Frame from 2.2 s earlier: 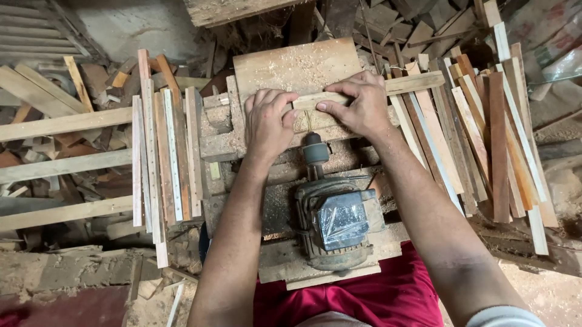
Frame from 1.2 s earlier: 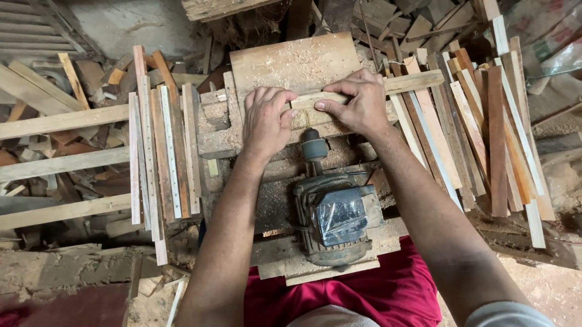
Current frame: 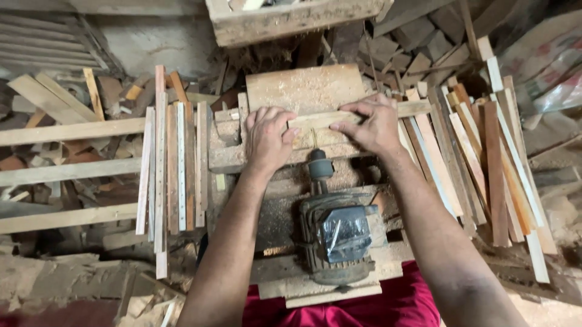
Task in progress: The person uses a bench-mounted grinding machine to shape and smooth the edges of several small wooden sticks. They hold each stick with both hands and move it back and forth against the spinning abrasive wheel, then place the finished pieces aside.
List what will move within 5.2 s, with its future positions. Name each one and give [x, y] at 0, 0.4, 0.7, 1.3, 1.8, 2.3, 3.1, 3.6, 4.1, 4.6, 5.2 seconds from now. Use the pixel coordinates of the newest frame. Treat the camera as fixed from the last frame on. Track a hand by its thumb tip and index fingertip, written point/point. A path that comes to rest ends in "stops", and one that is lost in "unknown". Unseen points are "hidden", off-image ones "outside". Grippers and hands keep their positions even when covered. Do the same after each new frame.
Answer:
pale tan wooden stick: [355, 115] [354, 117] [355, 120] [344, 116] [343, 118] [343, 117] [332, 118] [332, 120] [321, 117] stops
right hand: [337, 127]/[345, 112] [337, 129]/[346, 115] [341, 130]/[348, 116] [326, 127]/[334, 112] [326, 129]/[334, 114] [327, 128]/[335, 113] [328, 128]/[337, 112] [330, 131]/[337, 116] [335, 125]/[344, 108] [330, 128]/[339, 112] [330, 129]/[339, 113]

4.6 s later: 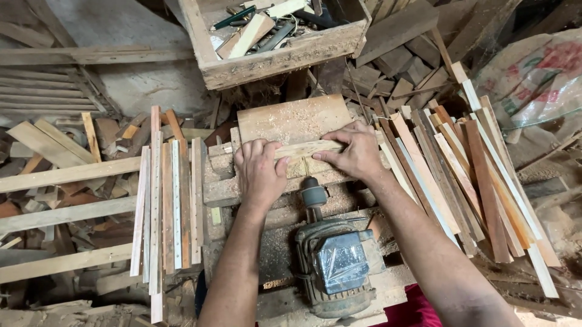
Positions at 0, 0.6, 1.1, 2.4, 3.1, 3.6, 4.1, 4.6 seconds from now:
pale tan wooden stick: [309, 148] [307, 149] [306, 151] [299, 152] [290, 150] [289, 152] [290, 154] [277, 152]

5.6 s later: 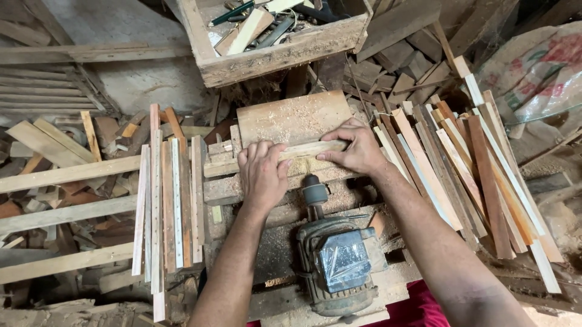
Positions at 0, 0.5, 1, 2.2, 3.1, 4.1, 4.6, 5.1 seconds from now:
pale tan wooden stick: [278, 154] [268, 153] [264, 155] [254, 156] [253, 160] [239, 162] [240, 165] [243, 156]
left hand: [286, 162]/[284, 150] [291, 158]/[285, 143] [290, 159]/[283, 147] [292, 158]/[285, 145] [290, 159]/[284, 149] [288, 161]/[285, 148] [287, 162]/[286, 150] [284, 157]/[272, 136]
right hand: [321, 158]/[324, 141] [319, 155]/[321, 137] [318, 155]/[319, 137] [316, 154]/[316, 138] [317, 158]/[318, 140] [314, 156]/[314, 143] [316, 158]/[314, 144] [313, 147]/[312, 132]

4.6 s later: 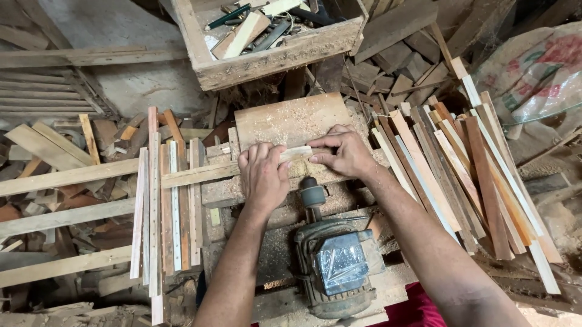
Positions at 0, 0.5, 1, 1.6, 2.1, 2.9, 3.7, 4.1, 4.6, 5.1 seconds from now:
pale tan wooden stick: [237, 167] [241, 158] [231, 144] [167, 195] [171, 207] stops
light pinkish wooden stick: [426, 171] [426, 171] [426, 171] [426, 171] [426, 171] [431, 170] [365, 152] [335, 141] [351, 141] [352, 142]
left hand: [284, 165]/[283, 153] [281, 159]/[269, 138] [222, 191]/[207, 175] [172, 240]/[155, 245] [294, 163]/[282, 148] [417, 199]/[410, 180] [300, 147]/[294, 130] [284, 159]/[282, 147] [290, 160]/[292, 146] [292, 160]/[293, 149]
right hand: [313, 160]/[311, 146] [310, 149]/[309, 134] [223, 144]/[229, 149] [151, 226]/[152, 221] [312, 150]/[308, 144] [439, 183]/[443, 177] [373, 166]/[375, 145] [337, 153]/[335, 136] [321, 156]/[326, 141] [322, 155]/[328, 142]

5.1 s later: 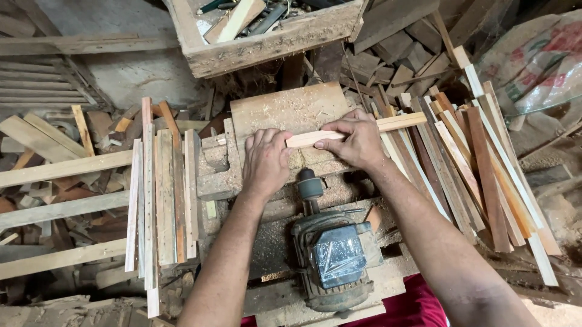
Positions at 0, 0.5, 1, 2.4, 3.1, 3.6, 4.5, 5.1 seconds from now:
light pinkish wooden stick: [351, 131] [352, 132] [341, 130] [331, 132] [330, 136] [322, 133] [320, 137] [308, 135]
left hand: [289, 149]/[289, 138] [289, 153]/[290, 141] [277, 151]/[282, 135] [284, 150]/[280, 138] [284, 153]/[280, 142] [276, 149]/[274, 139] [285, 151]/[281, 142] [279, 150]/[280, 139]

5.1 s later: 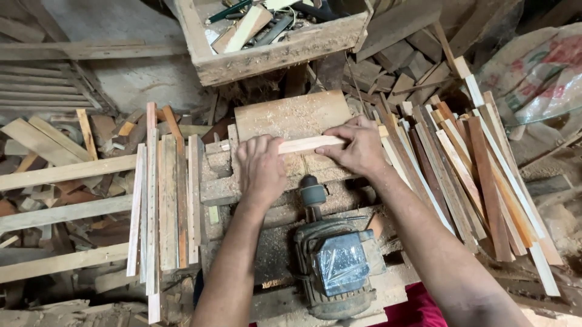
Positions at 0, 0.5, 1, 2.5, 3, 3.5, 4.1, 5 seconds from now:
light pinkish wooden stick: [311, 143] [310, 145] [311, 149] [302, 151] [291, 148] [287, 150] [288, 153] [275, 153]

